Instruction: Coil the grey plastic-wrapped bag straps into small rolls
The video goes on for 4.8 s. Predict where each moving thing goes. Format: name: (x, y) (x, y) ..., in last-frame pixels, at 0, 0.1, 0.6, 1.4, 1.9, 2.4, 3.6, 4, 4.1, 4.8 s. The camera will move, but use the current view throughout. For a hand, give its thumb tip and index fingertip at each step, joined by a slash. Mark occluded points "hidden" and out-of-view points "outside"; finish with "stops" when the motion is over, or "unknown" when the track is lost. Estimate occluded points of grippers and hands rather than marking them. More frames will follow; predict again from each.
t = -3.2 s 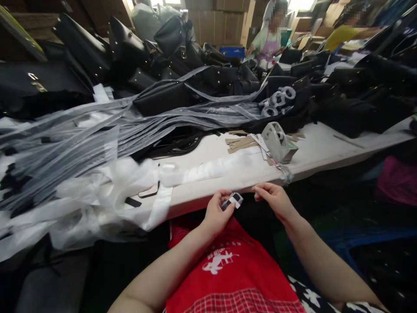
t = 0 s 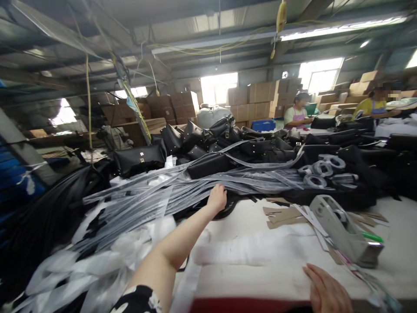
grey plastic-wrapped strap: hidden hidden (212, 178) outside outside outside outside outside outside outside
left hand: (226, 192)/(226, 190) (221, 185)/(221, 182) (216, 186)/(216, 187) outside (228, 268)/(222, 268) unknown
right hand: (313, 287)/(306, 270) (313, 287)/(306, 270) (312, 287)/(305, 269) outside unknown

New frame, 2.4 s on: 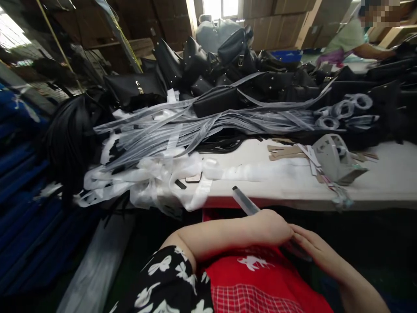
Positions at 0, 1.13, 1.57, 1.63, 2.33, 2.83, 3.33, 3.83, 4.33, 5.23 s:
grey plastic-wrapped strap: (277, 230) (282, 238) (277, 242) (277, 240) (317, 220) (322, 219) (319, 214) (296, 217) (286, 194) (276, 185)
right hand: (289, 236)/(277, 231) (299, 241)/(306, 262) (292, 247)/(289, 250) (291, 251)/(287, 246) (377, 248)/(341, 254) (316, 230)/(301, 226) (332, 222)/(327, 213) (319, 247)/(304, 253) (281, 230)/(270, 231) (303, 222)/(296, 215)

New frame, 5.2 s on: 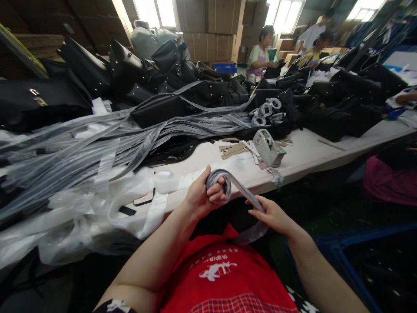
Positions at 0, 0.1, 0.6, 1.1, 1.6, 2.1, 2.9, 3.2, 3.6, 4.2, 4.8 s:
grey plastic-wrapped strap: (222, 183) (215, 180) (232, 199) (224, 197) (231, 201) (229, 203) (219, 234) (220, 231) (218, 231) (219, 234) (219, 237)
brown and white paper strip: hidden hidden hidden hidden hidden hidden hidden hidden hidden (226, 144) (210, 178)
left hand: (209, 167)/(222, 182) (204, 162)/(219, 173) (238, 201)/(228, 208) (221, 177)/(225, 198) (223, 182)/(226, 187) (228, 191)/(232, 193) (223, 215)/(226, 221) (221, 215)/(225, 221) (219, 215)/(223, 221) (219, 218)/(224, 221) (222, 219)/(228, 222)
right hand: (249, 210)/(245, 205) (241, 213)/(238, 215) (239, 202)/(237, 216) (235, 193)/(224, 206) (233, 200)/(234, 208) (232, 204)/(232, 207) (251, 157)/(250, 157) (239, 152)/(237, 151) (230, 153)/(231, 150) (230, 147)/(232, 145) (216, 182)/(216, 181)

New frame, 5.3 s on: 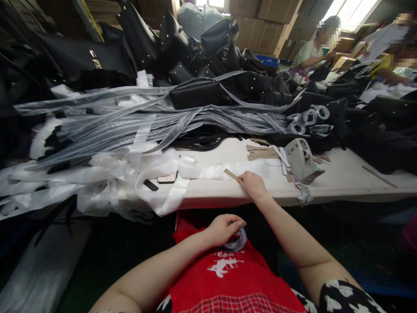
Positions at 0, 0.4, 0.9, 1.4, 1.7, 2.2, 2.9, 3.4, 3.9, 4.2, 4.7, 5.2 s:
brown and white paper strip: (233, 176) (233, 174) (235, 173) (244, 201) (249, 222) (247, 223) (246, 224) (253, 228) (241, 218) stops
brown and white paper strip: hidden hidden hidden hidden hidden hidden (246, 214) (257, 170) stops
left hand: (244, 223)/(246, 226) (243, 225)/(246, 228) (242, 224)/(246, 228) (237, 218)/(241, 223) (239, 220)/(243, 223) (244, 219)/(249, 226) (243, 221)/(245, 230) (240, 218)/(236, 229) (245, 221)/(244, 225) (245, 226)/(244, 227) (244, 225)/(244, 227) (243, 224)/(242, 231)
right hand: (239, 178)/(239, 180) (241, 178)/(240, 178) (243, 179)/(242, 179) (252, 202)/(255, 208) (258, 223)/(255, 224) (257, 235)/(249, 227) (251, 226)/(249, 230) (259, 182)/(259, 171) (249, 229)/(244, 218) stops

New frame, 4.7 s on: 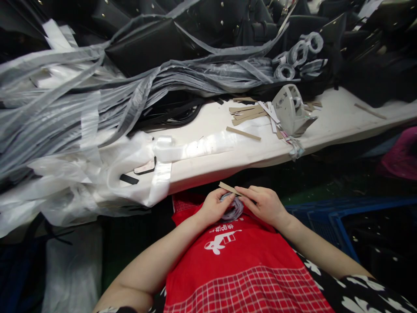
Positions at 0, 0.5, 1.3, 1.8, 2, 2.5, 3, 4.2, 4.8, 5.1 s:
grey plastic-wrapped strap: (232, 208) (233, 208) (231, 208) (228, 206) (229, 205) (233, 209) (233, 209) (232, 203) (236, 189) (238, 189)
brown and white paper strip: (231, 190) (232, 190) (243, 209) (234, 201) (237, 200) (230, 189) (236, 191) (240, 196) (238, 184) (239, 186)
left hand: (235, 195)/(237, 196) (234, 194)/(236, 200) (232, 191)/(235, 191) (230, 190)/(232, 190) (229, 190)/(232, 189) (237, 199)/(240, 199) (235, 197)/(237, 199) (242, 192)/(239, 191) (240, 184)/(235, 178) (241, 185)/(238, 179)
right hand: (241, 198)/(236, 189) (242, 198)/(236, 190) (247, 212)/(252, 218) (234, 206)/(239, 206) (238, 203)/(240, 205) (236, 191)/(239, 195) (235, 190)/(236, 195) (250, 201)/(235, 190) (326, 112)/(321, 110) (308, 112)/(307, 116)

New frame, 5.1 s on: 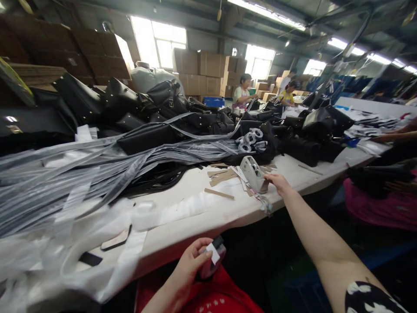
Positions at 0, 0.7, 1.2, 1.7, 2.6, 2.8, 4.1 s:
grey plastic-wrapped strap: (212, 258) (207, 258) (203, 253) (201, 251) (199, 246) (197, 243) hidden
brown and white paper strip: (213, 253) (210, 253) (205, 247) (201, 244) (204, 248) (203, 244) hidden
left hand: (213, 252)/(213, 245) (213, 250)/(210, 243) (207, 247)/(204, 240) (202, 241)/(200, 239) (202, 255)/(203, 240) (202, 251)/(203, 238) (190, 233)/(191, 235)
right hand: (263, 175)/(263, 178) (260, 195)/(262, 199) (211, 253)/(213, 259) (205, 254)/(205, 259) (208, 244)/(206, 242) (205, 242)/(200, 242) (225, 201)/(227, 208)

